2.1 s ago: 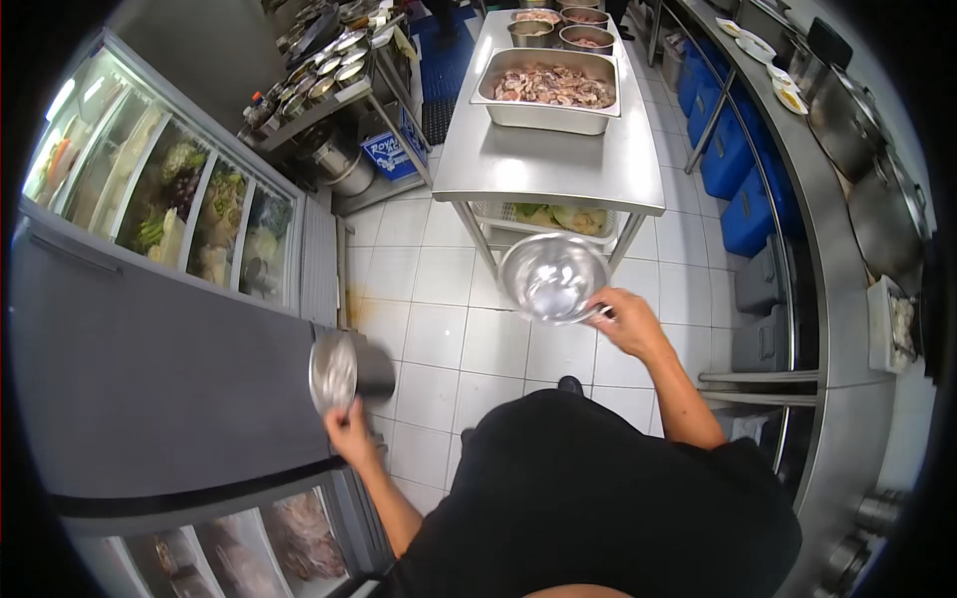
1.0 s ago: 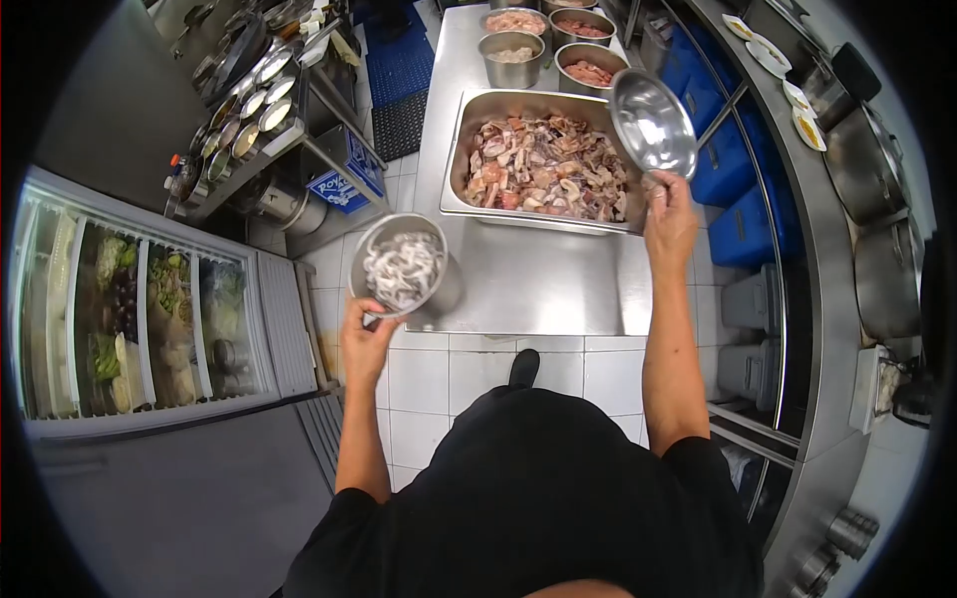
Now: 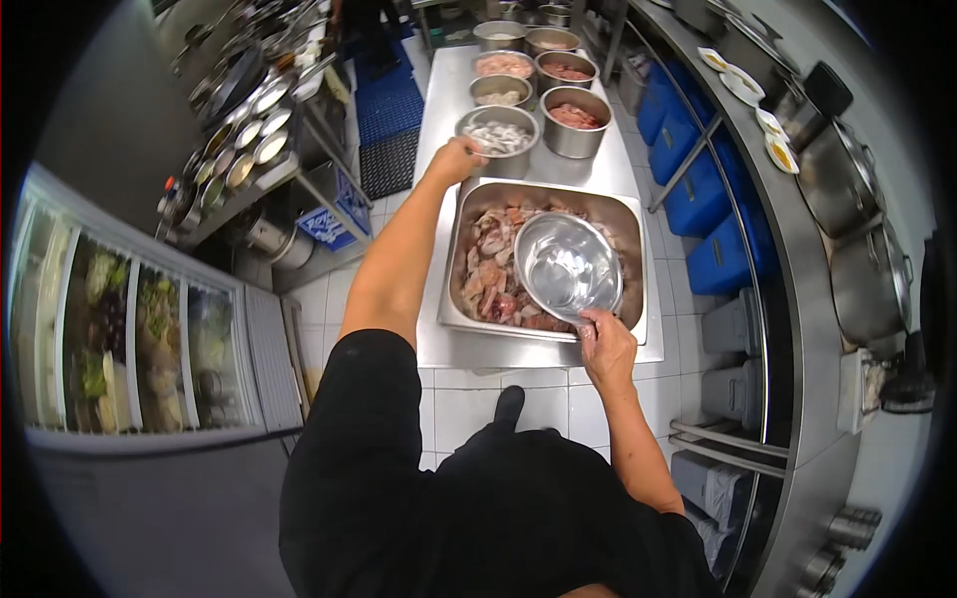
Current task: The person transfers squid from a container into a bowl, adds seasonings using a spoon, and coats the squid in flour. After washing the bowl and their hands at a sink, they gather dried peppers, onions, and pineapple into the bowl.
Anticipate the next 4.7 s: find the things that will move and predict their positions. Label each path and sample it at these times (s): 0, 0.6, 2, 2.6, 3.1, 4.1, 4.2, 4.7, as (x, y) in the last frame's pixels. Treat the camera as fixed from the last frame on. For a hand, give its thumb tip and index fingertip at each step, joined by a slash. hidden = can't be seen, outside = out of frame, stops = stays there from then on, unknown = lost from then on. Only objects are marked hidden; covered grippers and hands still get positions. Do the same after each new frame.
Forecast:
shallow steel mixing bowl: (568, 268) (510, 318) (482, 543) (681, 478) (718, 443) (571, 420) (596, 407) (610, 295)
left hand: (488, 162)/(475, 153) (467, 563)/(456, 563) outside outside (706, 482)/(671, 442) (613, 437)/(579, 445) (641, 416)/(607, 429) (652, 311)/(621, 324)
right hand: (584, 326)/(587, 314) (564, 346)/(555, 332) (512, 561)/(520, 550) (678, 505)/(687, 496) (731, 455)/(738, 443) (518, 146)/(478, 156) (519, 153)/(479, 160) (510, 129)/(476, 141)

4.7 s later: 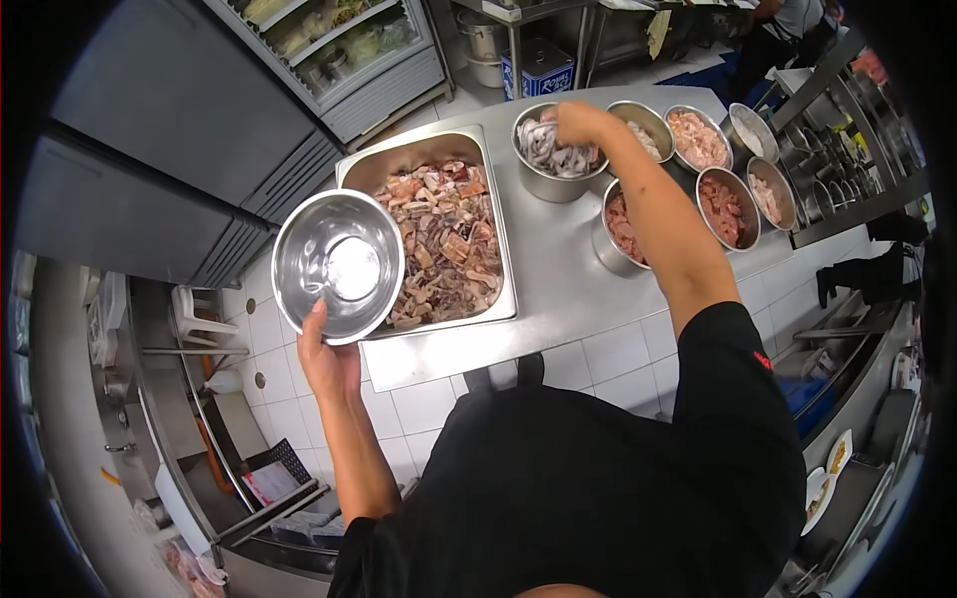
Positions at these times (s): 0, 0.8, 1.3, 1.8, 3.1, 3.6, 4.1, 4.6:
shallow steel mixing bowl: (338, 266) (338, 253) (372, 236) (442, 158) (432, 129) (416, 150) (467, 137) (545, 150)
first handful of raw squid: hidden hidden (562, 156) (577, 65) (439, 141) (422, 162) (470, 150) (551, 166)
second handful of raw squid: hidden hidden hidden hidden hidden (561, 140) (564, 102) (521, 122)
left hand: (319, 306)/(320, 286) (317, 293)/(317, 273) (339, 268)/(342, 248) (398, 153)/(407, 153) (371, 137)/(401, 133) (358, 153)/(386, 150) (411, 131)/(423, 128) (483, 124)/(513, 132)
right hand: (565, 145)/(537, 121) (575, 162)/(552, 145) (549, 143)/(537, 133) (563, 51)/(554, 38) (553, 162)/(539, 140) (564, 137)/(550, 120) (565, 85)/(552, 71) (541, 124)/(529, 106)

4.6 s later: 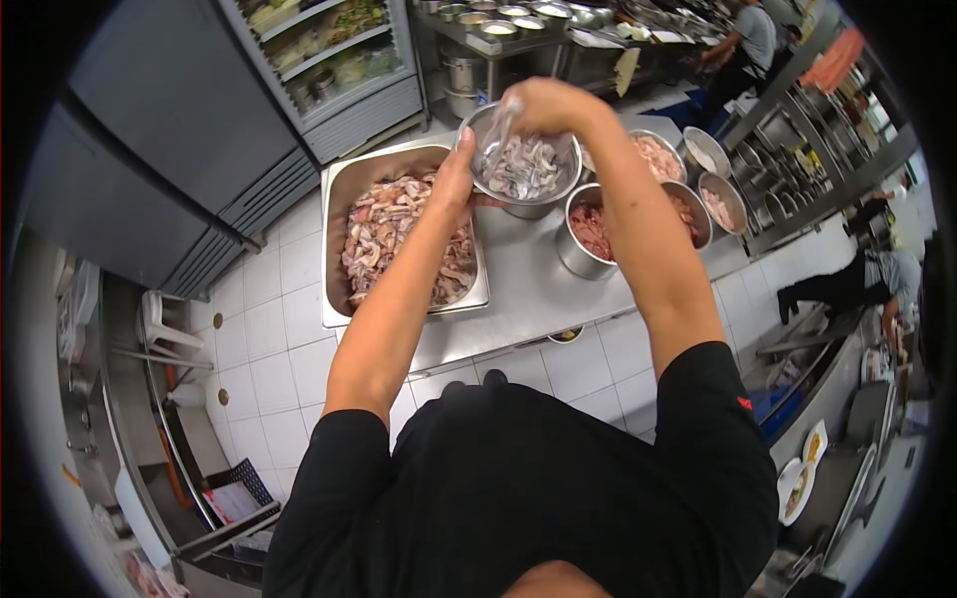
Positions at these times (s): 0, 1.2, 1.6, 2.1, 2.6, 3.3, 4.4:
shallow steel mixing bowl: (519, 155) (453, 170) (704, 319) (810, 346) (843, 315) (864, 251) (820, 150)
first handful of raw squid: (523, 169) (450, 184) (692, 333) (807, 352) (841, 318) (863, 254) (820, 154)
left hand: (469, 129)/(492, 141) (404, 150)/(414, 148) (698, 280)/(689, 280) (812, 317)/(803, 323) (847, 290)/(840, 300) (740, 274)/(726, 274) (795, 325)/(788, 324)
right hand: (516, 133)/(507, 119) (564, 156)/(559, 134) (711, 346)/(710, 324) (832, 360)/(831, 356) (853, 334)/(851, 334) (872, 267)/(875, 259) (826, 147)/(817, 136)

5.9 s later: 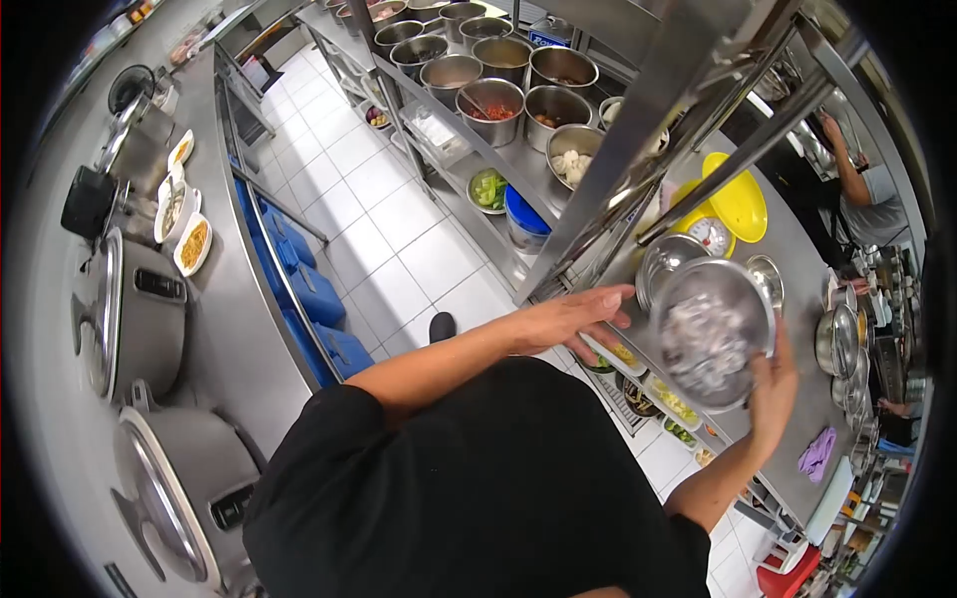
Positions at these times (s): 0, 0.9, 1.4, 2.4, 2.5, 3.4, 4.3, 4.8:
shallow steel mixing bowl: (712, 333) (348, 137) (364, 94) (364, 78) (366, 79) (369, 88) (383, 98) (437, 181)
first handful of raw squid: (703, 342) (347, 143) (362, 98) (360, 82) (362, 83) (365, 93) (381, 103) (420, 182)
metal seasoning spoon: hidden hidden (442, 76) (447, 79) (445, 75) (455, 80) (441, 68) (431, 59)
left hand: (611, 292)/(627, 296) (314, 142)/(330, 138) (332, 92)/(347, 95) (343, 67)/(362, 71) (346, 67)/(365, 71) (348, 76)/(364, 82) (355, 83)/(374, 90) (445, 128)/(459, 159)
right hand: (759, 352)/(774, 315) (458, 76)/(466, 74) (459, 71)/(461, 72) (456, 79)/(459, 82) (458, 75)/(461, 79) (457, 92)/(459, 91) (437, 58)/(432, 51) (442, 176)/(458, 151)

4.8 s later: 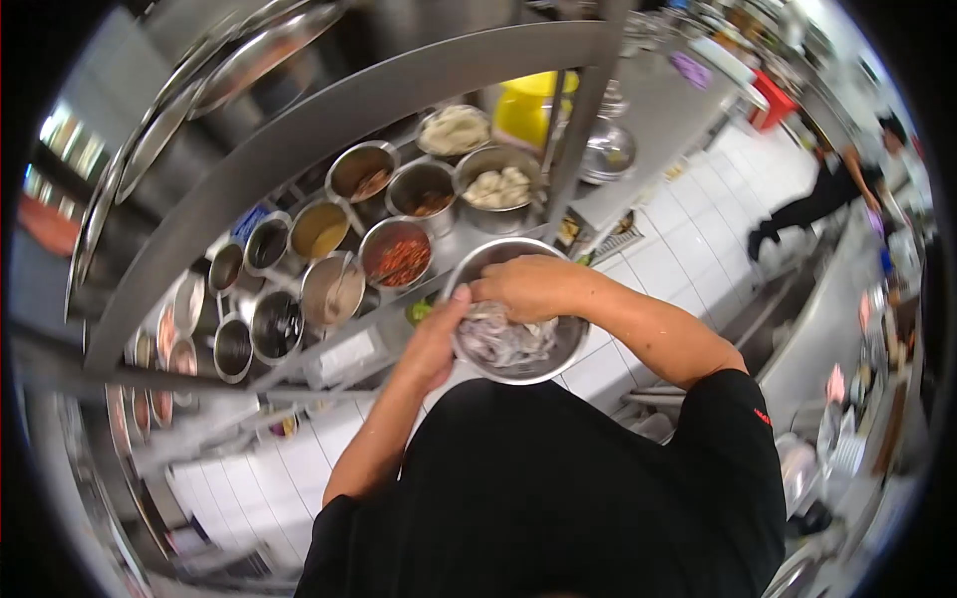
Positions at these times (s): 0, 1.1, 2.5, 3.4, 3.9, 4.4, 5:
shallow steel mixing bowl: (517, 311) (756, 229) (735, 99) (711, 68) (698, 56) (692, 53) (686, 51)
first handful of raw squid: (508, 332) (739, 219) (731, 101) (704, 73) (695, 64) (696, 58) (687, 59)
left hand: (462, 286)/(484, 289) (742, 207)/(735, 209) (726, 84)/(716, 93) (706, 58)/(693, 64) (694, 49)/(681, 54) stops
right hand: (509, 307)/(478, 287) (741, 231)/(743, 212) (737, 106)/(728, 90) (707, 75)/(696, 68) (689, 61)/(680, 56) (693, 54)/(687, 51) (688, 62)/(681, 56)

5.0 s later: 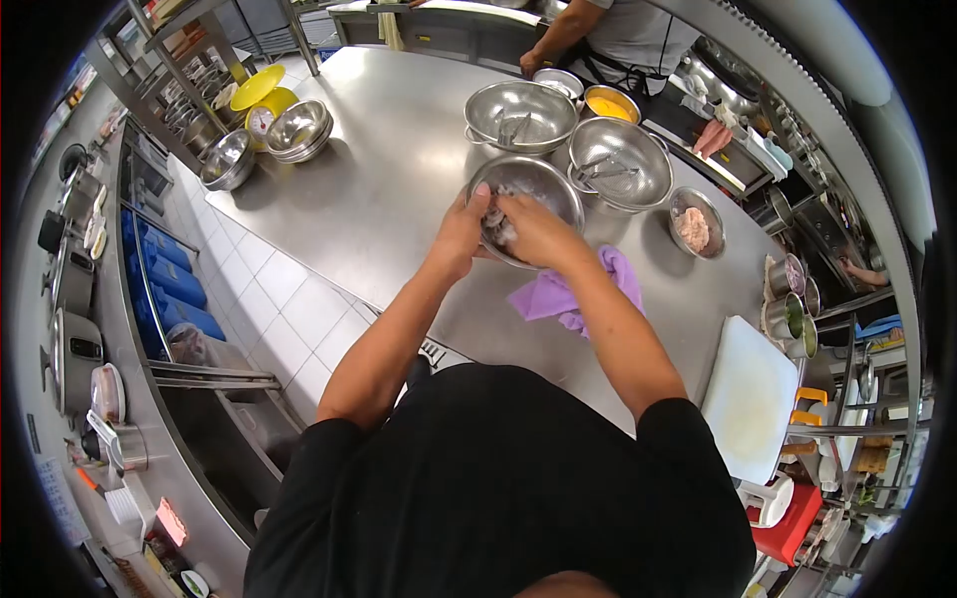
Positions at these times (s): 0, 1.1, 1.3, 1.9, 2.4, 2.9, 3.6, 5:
shallow steel mixing bowl: (523, 211) (450, 156) (446, 149) (596, 83) (532, 104) (354, 174) (187, 275) (141, 198)
first handful of raw squid: (499, 221) (450, 163) (447, 158) (599, 89) (514, 118) (350, 185) (194, 282) (145, 204)
left hand: (481, 187)/(489, 189) (403, 144)/(417, 146) (399, 139)/(414, 140) (567, 61)/(569, 70) (486, 80)/(495, 91) (306, 176)/(328, 171) (159, 284)/(175, 276) (129, 203)/(138, 201)
right hand: (515, 235)/(496, 206) (602, 106)/(600, 110) (600, 112)/(600, 111) (614, 23)/(612, 26) (538, 138)/(527, 130) (373, 208)/(358, 206) (190, 270)/(187, 268) (149, 199)/(147, 197)

